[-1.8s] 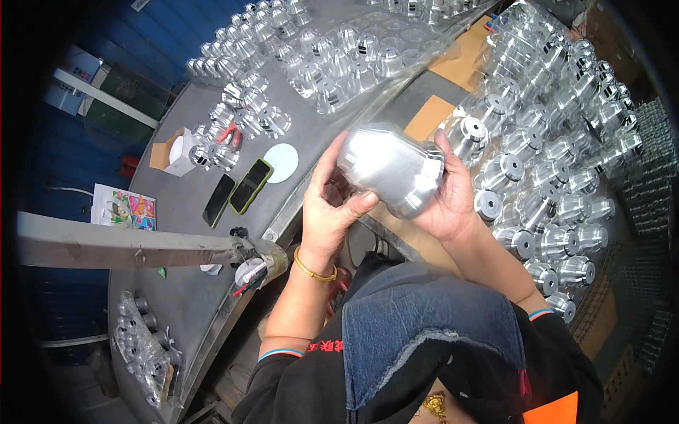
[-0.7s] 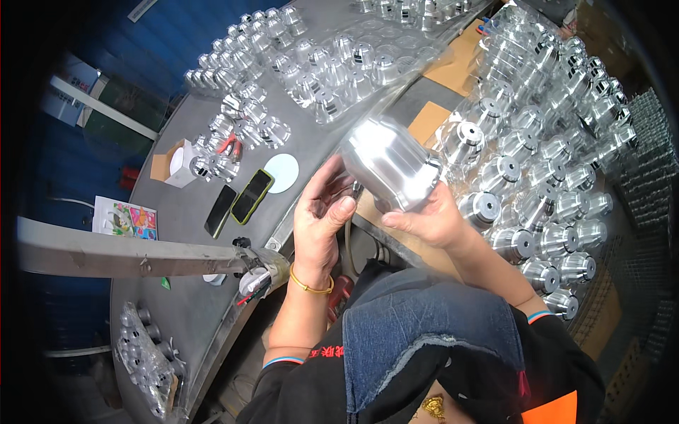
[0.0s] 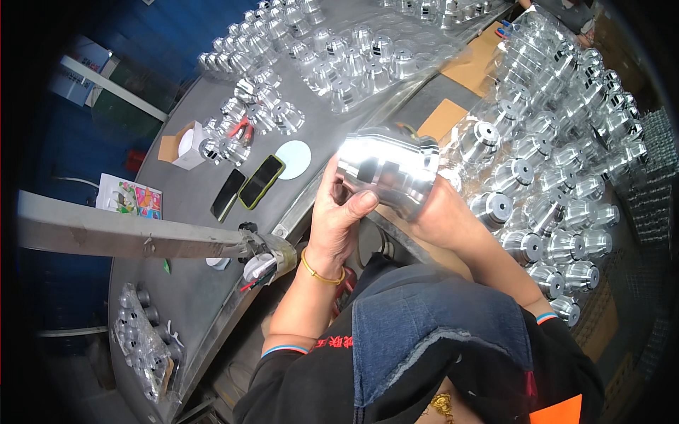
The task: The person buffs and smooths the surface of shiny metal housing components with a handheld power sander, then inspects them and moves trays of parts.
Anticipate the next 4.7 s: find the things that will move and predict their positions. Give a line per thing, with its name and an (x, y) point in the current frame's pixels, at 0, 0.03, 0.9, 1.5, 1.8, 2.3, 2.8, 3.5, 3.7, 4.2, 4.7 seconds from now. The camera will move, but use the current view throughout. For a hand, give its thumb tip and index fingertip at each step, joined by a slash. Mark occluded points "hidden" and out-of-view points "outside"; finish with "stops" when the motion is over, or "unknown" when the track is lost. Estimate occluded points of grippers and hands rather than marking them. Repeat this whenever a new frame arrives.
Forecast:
shiny metal housing: (388, 170) (387, 170) (383, 163) (384, 164) (389, 164) (390, 126) (442, 109) (458, 177) (446, 185) stops
shiny metal housing: (477, 140) (477, 140) (477, 140) (477, 140) (477, 140) (477, 140) (477, 140) (477, 140) (477, 140) (507, 146) (516, 179)
left hand: (374, 196)/(360, 147) (373, 196)/(360, 147) (372, 197)/(345, 131) (383, 200)/(336, 130) (396, 206)/(359, 135) (393, 140)/(373, 106) (442, 118)/(430, 87) (451, 191)/(472, 159) (473, 152)/(483, 116) (499, 155)/(499, 114) (508, 173)/(512, 136)
right hand: (401, 207)/(383, 187) (400, 208)/(382, 187) (418, 215)/(400, 178) (427, 186)/(407, 167) (425, 178)/(407, 160) (430, 172)/(429, 143) (466, 218)/(467, 198) (514, 240)/(518, 223) (520, 240)/(519, 225) (545, 208)/(530, 193) (553, 203)/(541, 188)

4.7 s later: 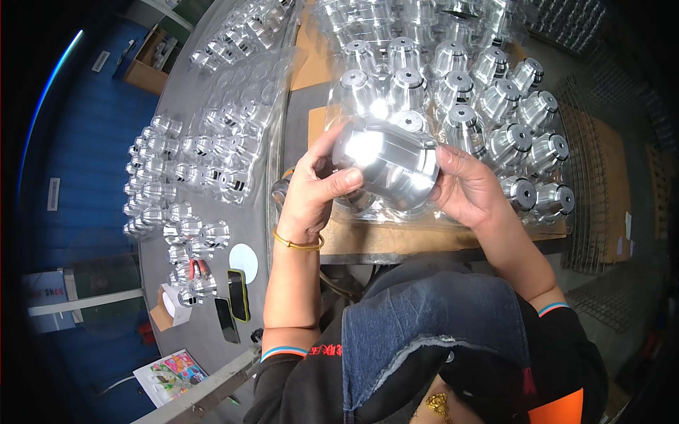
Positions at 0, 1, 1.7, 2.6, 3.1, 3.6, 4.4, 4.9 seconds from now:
shiny metal housing: (386, 162) (364, 162) (343, 169) (333, 180) (331, 180) (332, 181) (342, 217) (331, 202)
left hand: (364, 178)/(353, 123) (321, 173)/(325, 134) (305, 190)/(312, 146) (301, 193)/(300, 145) (255, 175)/(300, 145) (259, 174)/(297, 147) (334, 174)/(348, 177) (280, 167)/(312, 151)
right hand: (443, 147)/(420, 144) (416, 150)/(389, 144) (387, 184)/(365, 170) (370, 223)/(368, 213) (371, 213)/(359, 198) (367, 212)/(356, 198) (371, 229)/(362, 221) (368, 216)/(353, 204)

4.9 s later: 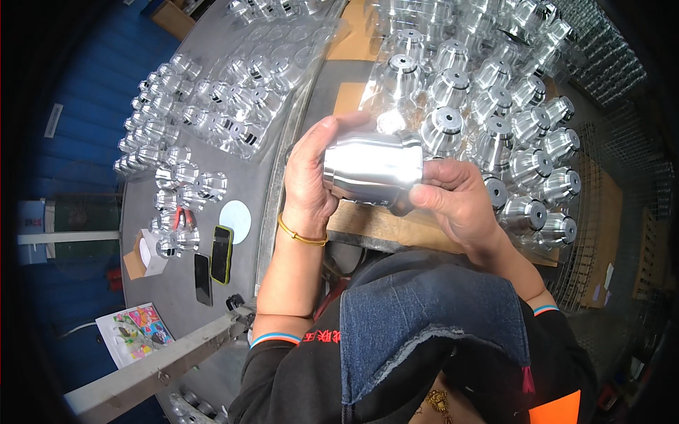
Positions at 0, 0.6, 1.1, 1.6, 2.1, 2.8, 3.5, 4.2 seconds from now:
shiny metal housing: (372, 170) (366, 171) (364, 170) (370, 201) (358, 194) (331, 209) (314, 206) (317, 200)
handheld power sander: (296, 159) (296, 159) (296, 159) (296, 159) (296, 159) (269, 197) (301, 243) (295, 233)
left hand: (327, 120)/(360, 116) (318, 121)/(350, 115) (309, 121)/(345, 115) (315, 122)/(352, 110) (293, 124)/(299, 113) (279, 211)/(247, 192) (307, 267)/(287, 232) (302, 254)/(286, 216)
right hand: (412, 192)/(397, 177) (400, 217)/(393, 201) (398, 215)/(390, 198) (414, 157)/(354, 169) (396, 156)/(344, 163) (348, 176)/(320, 187) (327, 201)/(311, 211) (329, 195)/(317, 204)

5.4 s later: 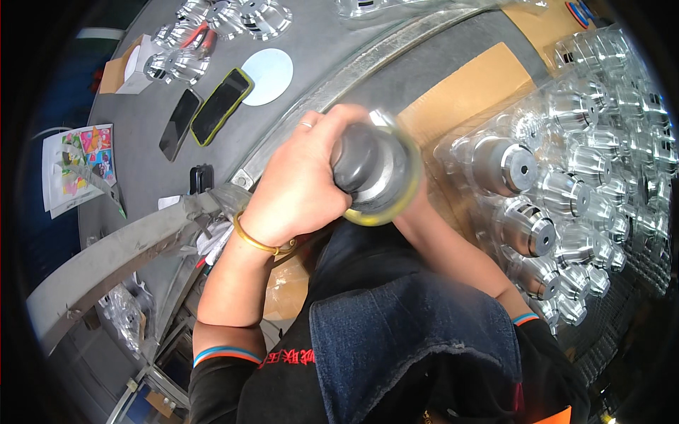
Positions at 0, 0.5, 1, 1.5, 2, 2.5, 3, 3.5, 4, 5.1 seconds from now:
shiny metal housing: (382, 120) (398, 140) (395, 141) (397, 144) (398, 145) (393, 138) (400, 145) (400, 139) (393, 141) (501, 157)
handheld power sander: (371, 166) (349, 150) (340, 135) (350, 143) (348, 145) (331, 145) (351, 145) (344, 143) (330, 142) hidden
left hand: (335, 188)/(355, 126) (322, 175)/(332, 112) (320, 159)/(316, 107) (321, 169)/(330, 117) (323, 167)/(328, 115) (322, 165)/(306, 120) (330, 176)/(340, 123) (323, 166)/(328, 115) (319, 163)/(308, 113) (427, 89)/(419, 45)
right hand: (401, 134)/(369, 123) (417, 123)/(394, 113) (416, 119)/(392, 110) (406, 118)/(381, 112) (403, 121)/(380, 114) (415, 120)/(390, 113) (407, 117)/(383, 112) (417, 120)/(391, 111) (413, 119)/(388, 114) (551, 147)/(526, 110)

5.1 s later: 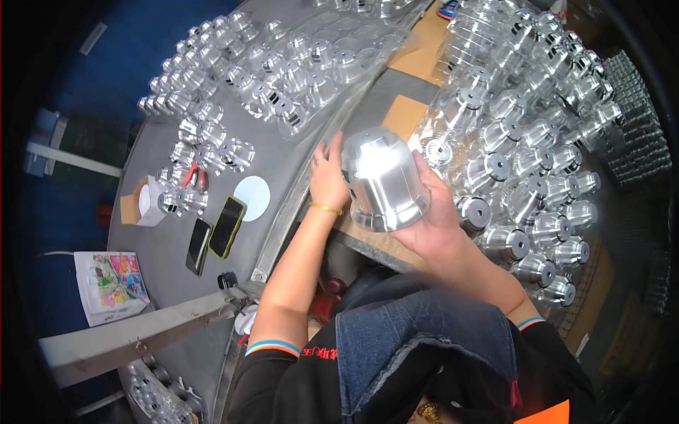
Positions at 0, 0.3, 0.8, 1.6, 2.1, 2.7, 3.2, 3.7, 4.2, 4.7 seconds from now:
shiny metal housing: (384, 179) (375, 171) (376, 183) (396, 176) (397, 180) (386, 183) (376, 178) (365, 187) (371, 183) (378, 180)
left hand: (353, 163)/(336, 137) (302, 138)/(346, 112) (302, 153)/(341, 119) (345, 186)/(343, 128) (371, 210)/(345, 135) (377, 210)/(335, 136) (366, 198)/(328, 134) (324, 182)/(298, 121) (390, 225)/(338, 152) (377, 215)/(378, 189)
right hand: (415, 152)/(379, 146) (413, 148)/(372, 136) (411, 155)/(369, 146) (383, 214)/(386, 162) (377, 227)/(380, 178) (387, 225)/(384, 179) (391, 208)/(383, 190) (375, 223)/(371, 210) (395, 197)/(387, 195) (418, 184)/(404, 159)

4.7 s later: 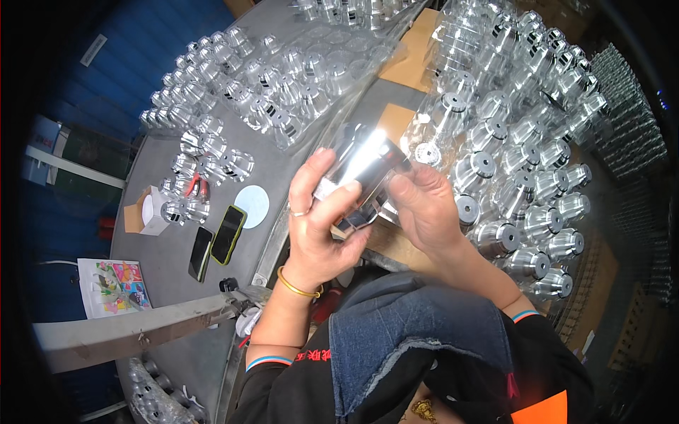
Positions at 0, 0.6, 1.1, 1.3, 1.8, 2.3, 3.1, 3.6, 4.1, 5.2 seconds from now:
shiny metal housing: (361, 180) (365, 186) (357, 180) (354, 182) (367, 185) (379, 182) (420, 169) (398, 172) (372, 185) (417, 182)
handheld power sander: hidden hidden hidden hidden hidden (336, 161) (336, 161) hidden hidden (351, 165)
left hand: (364, 214)/(359, 185) (379, 223)/(357, 176) (378, 224)/(319, 160) (375, 226)/(313, 158) (372, 223)/(372, 196) (388, 226)/(381, 205) (388, 231)/(348, 179) (386, 232)/(335, 167) (373, 224)/(336, 156) (344, 177)/(336, 141)
right hand: (397, 181)/(383, 160) (398, 176)/(387, 165) (399, 182)/(386, 160) (397, 183)/(376, 161) (399, 167)/(398, 163) (414, 159)/(389, 146) (435, 148)/(390, 139) (425, 146)/(382, 142) (397, 149)/(391, 157) (458, 133)/(442, 146)

